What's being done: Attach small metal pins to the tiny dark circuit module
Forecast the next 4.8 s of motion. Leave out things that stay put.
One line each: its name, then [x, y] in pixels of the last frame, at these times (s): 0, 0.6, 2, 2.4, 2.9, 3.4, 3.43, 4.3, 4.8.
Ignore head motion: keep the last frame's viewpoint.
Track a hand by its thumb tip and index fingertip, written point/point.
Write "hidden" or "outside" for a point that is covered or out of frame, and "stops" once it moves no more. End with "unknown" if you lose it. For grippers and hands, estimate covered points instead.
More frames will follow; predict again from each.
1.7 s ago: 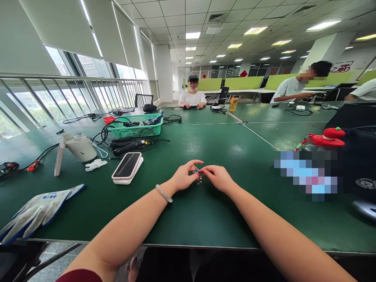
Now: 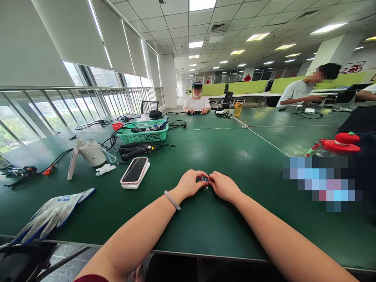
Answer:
left hand: [207, 182]/[208, 178] [208, 186]/[206, 178] [203, 181]/[202, 176] [202, 181]/[202, 176] [207, 187]/[205, 181] [202, 183]/[201, 177] [202, 182]/[200, 177] [206, 181]/[202, 177] [209, 180]/[204, 177]
right hand: [210, 181]/[210, 184] [207, 177]/[206, 181] [210, 185]/[210, 186] [209, 185]/[209, 187] [207, 180]/[205, 182] [204, 191]/[202, 189] [203, 191]/[202, 190] [209, 176]/[208, 178] [208, 175]/[207, 178]

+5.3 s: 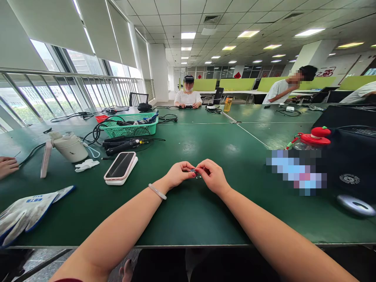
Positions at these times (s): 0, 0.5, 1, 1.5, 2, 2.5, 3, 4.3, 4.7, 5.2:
small metal pin: hidden hidden hidden [198, 178] [198, 178] [198, 178] [198, 178] [196, 169] hidden hidden
left hand: [198, 175]/[194, 171] [197, 172]/[194, 169] [197, 172]/[194, 169] [196, 170]/[194, 167] [197, 172]/[195, 167] [197, 173]/[197, 167] [197, 176]/[196, 169] [196, 174]/[197, 166] [197, 171]/[198, 167] [154, 162]/[157, 161]
right hand: [197, 168]/[197, 171] [200, 168]/[199, 170] [198, 170]/[197, 171] [201, 172]/[198, 171] [199, 177]/[199, 179] [199, 178]/[200, 180] [202, 177]/[202, 178] [198, 172]/[198, 170] [193, 174]/[195, 173] [198, 171]/[198, 174]

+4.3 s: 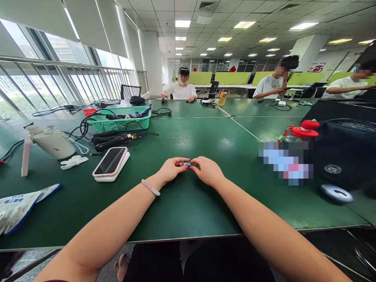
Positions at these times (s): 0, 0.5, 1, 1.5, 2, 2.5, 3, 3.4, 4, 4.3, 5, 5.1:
left hand: [190, 168]/[190, 161] [190, 166]/[191, 161] [146, 158]/[149, 156] [142, 158]/[143, 156] [154, 152]/[155, 150] [193, 164]/[194, 163] [186, 159]/[187, 160] [185, 167]/[188, 158] [187, 169]/[192, 161] [187, 169]/[192, 160] [182, 168]/[185, 158] [181, 169]/[185, 160]
right hand: [191, 167]/[191, 165] [186, 169]/[189, 168] [191, 166]/[192, 168] [193, 166]/[192, 169] [191, 170]/[190, 173] [190, 175]/[189, 172] [189, 175]/[189, 175] [191, 165]/[191, 168] [191, 166]/[192, 169] [191, 166]/[192, 168] [190, 179]/[191, 177] [191, 183]/[192, 180]

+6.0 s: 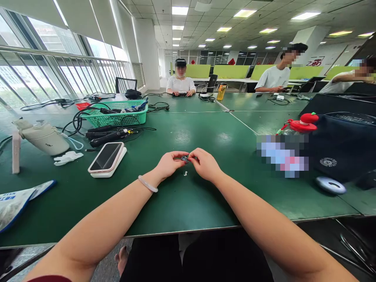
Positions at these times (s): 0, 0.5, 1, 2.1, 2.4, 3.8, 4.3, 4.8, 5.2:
left hand: [188, 164]/[189, 155] [190, 166]/[189, 161] [183, 164]/[183, 158] [182, 165]/[182, 160] [182, 165]/[182, 160] [188, 168]/[186, 163] [187, 168]/[186, 163] [181, 163]/[180, 159] [182, 163]/[180, 159]
right hand: [191, 159]/[190, 161] [190, 161]/[189, 162] [188, 172]/[186, 172] [188, 171]/[186, 171] [188, 171]/[187, 174] [190, 162]/[187, 164] [189, 164]/[188, 165] [186, 173]/[182, 170] [184, 171]/[183, 172]

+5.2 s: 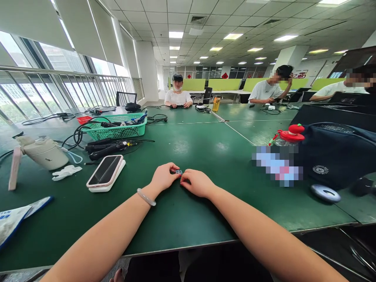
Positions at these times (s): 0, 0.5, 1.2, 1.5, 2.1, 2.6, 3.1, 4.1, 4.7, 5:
right hand: [183, 183]/[182, 184] [190, 168]/[185, 168] [187, 171]/[183, 171] [186, 170]/[182, 171] [185, 170]/[183, 170] [189, 182]/[189, 178] [190, 182]/[190, 182] [187, 179]/[189, 181] [190, 179]/[192, 178] [191, 178]/[193, 179]

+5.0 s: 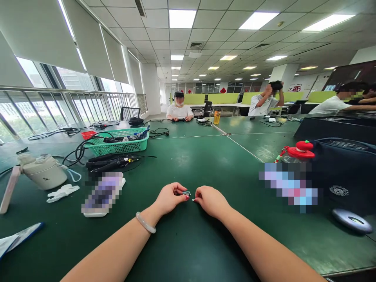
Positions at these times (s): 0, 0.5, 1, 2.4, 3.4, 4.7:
right hand: [196, 198]/[198, 200] [199, 199]/[199, 201] [198, 199]/[199, 200] [199, 197]/[198, 200] [194, 194]/[192, 195] [185, 200]/[189, 197]

